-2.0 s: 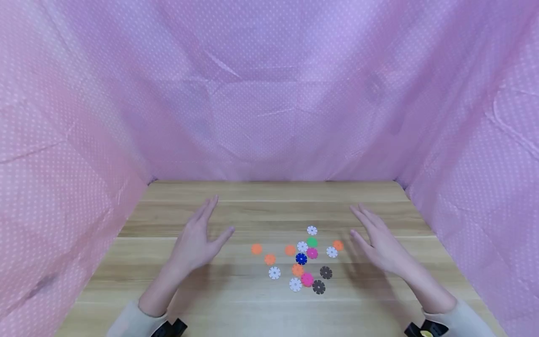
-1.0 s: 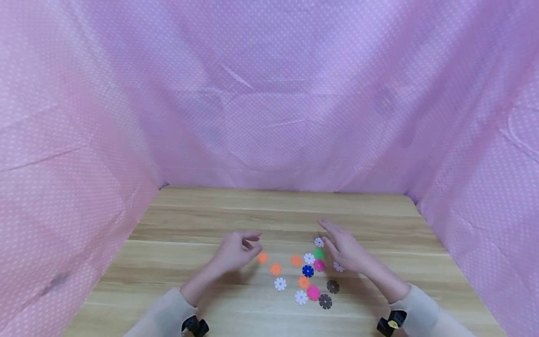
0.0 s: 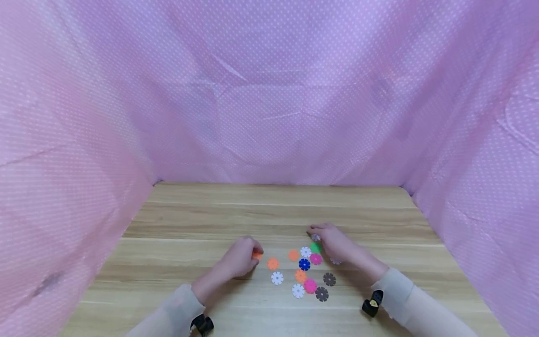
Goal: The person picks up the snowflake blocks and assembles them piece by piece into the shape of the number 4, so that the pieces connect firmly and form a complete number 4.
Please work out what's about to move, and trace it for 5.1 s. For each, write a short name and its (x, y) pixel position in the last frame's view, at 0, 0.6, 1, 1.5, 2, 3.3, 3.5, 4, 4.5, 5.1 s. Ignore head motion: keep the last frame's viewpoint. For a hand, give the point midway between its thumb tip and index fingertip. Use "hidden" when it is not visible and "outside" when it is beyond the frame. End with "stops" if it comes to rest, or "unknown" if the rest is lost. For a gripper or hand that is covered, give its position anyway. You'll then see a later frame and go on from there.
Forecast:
orange snowflake block: (257, 255) (253, 254) (257, 228) (268, 211) (278, 210) (282, 213) (282, 211) (274, 207) stops
white snowflake block: (316, 237) (322, 234) (313, 218) (303, 208) (292, 209) (290, 216) (290, 211) (283, 207) stops
left hand: (258, 259) (253, 260) (257, 232) (269, 216) (277, 214) (282, 216) (280, 215) (272, 212) stops
right hand: (312, 236) (316, 238) (310, 219) (302, 208) (290, 207) (287, 210) (293, 204) (315, 234) (314, 253) (316, 252)

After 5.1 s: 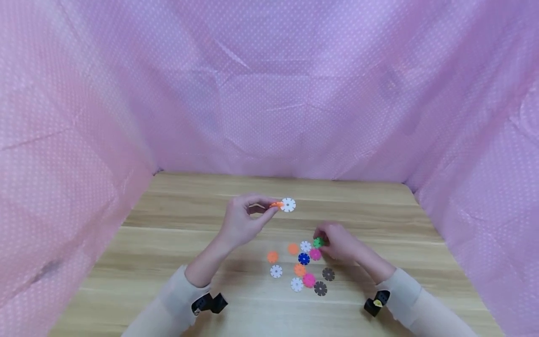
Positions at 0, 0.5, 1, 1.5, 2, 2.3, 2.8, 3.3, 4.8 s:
green snowflake block: (318, 242) (323, 219) (320, 199) (312, 202) (308, 205) (307, 203) (304, 202) (306, 203) (302, 201)
right hand: (317, 247) (320, 222) (316, 200) (309, 202) (305, 206) (306, 205) (306, 206) (305, 207) (338, 243)

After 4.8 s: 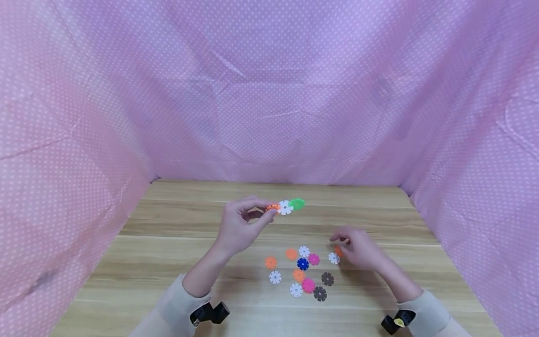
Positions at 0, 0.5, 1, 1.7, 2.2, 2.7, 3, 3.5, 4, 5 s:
orange snowflake block: (339, 251) (340, 251) (343, 248) (337, 206) (324, 196) (320, 199) (318, 202) (316, 204) (310, 209) (305, 189)
right hand: (335, 246) (333, 254) (338, 253) (333, 211) (320, 199) (318, 198) (316, 201) (314, 204) (310, 207) (323, 216)

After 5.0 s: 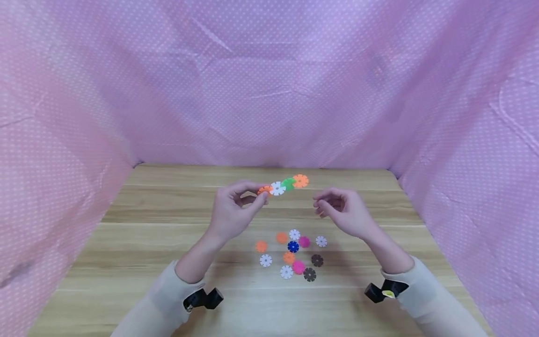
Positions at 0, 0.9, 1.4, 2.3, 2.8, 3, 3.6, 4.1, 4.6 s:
green snowflake block: (289, 183) (286, 186) (287, 187) (289, 187) (293, 192) stops
orange snowflake block: (301, 181) (298, 183) (299, 185) (301, 186) (306, 190) stops
white snowflake block: (321, 242) (321, 242) (321, 243) (325, 215) (330, 192) (330, 192) (328, 187) stops
right hand: (315, 203) (319, 234) (318, 248) (319, 216) (327, 192) (326, 191) (324, 187) (320, 188) (319, 191)

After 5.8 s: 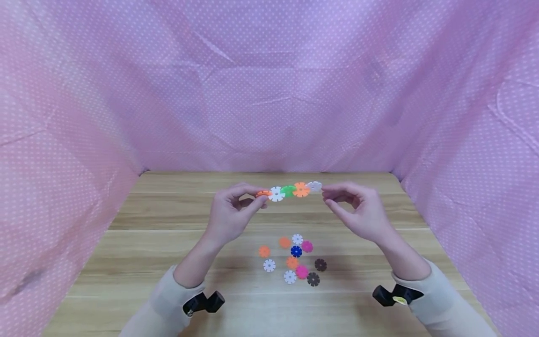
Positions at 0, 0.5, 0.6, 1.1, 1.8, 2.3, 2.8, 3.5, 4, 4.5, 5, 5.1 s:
brown snowflake block: (321, 265) (321, 265) (321, 265) (321, 265) (321, 265) (321, 265) (319, 264) (326, 234) (330, 218) (334, 194) (325, 194) (326, 193)
right hand: (325, 199) (334, 216) (333, 222) (329, 233) (320, 249) (314, 265) (316, 266) (323, 240) (328, 218) (335, 191) (328, 190) (328, 189)

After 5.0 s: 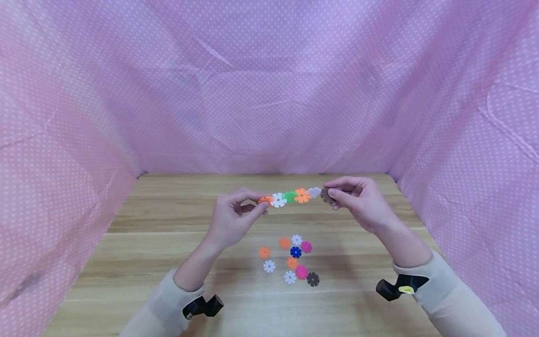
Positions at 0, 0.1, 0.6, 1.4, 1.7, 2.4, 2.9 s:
white snowflake block: (279, 199) (279, 200) (282, 201) (283, 200) (283, 200) (274, 189) (275, 198)
green snowflake block: (290, 197) (290, 197) (293, 198) (294, 198) (293, 197) (286, 186) (287, 194)
brown snowflake block: (327, 195) (327, 194) (330, 194) (327, 195) (327, 196) (321, 186) (324, 190)
left hand: (266, 204) (267, 205) (270, 204) (272, 205) (272, 203) (262, 194) (263, 203)
right hand: (327, 191) (328, 190) (328, 189) (326, 192) (325, 190) (319, 184) (299, 247)

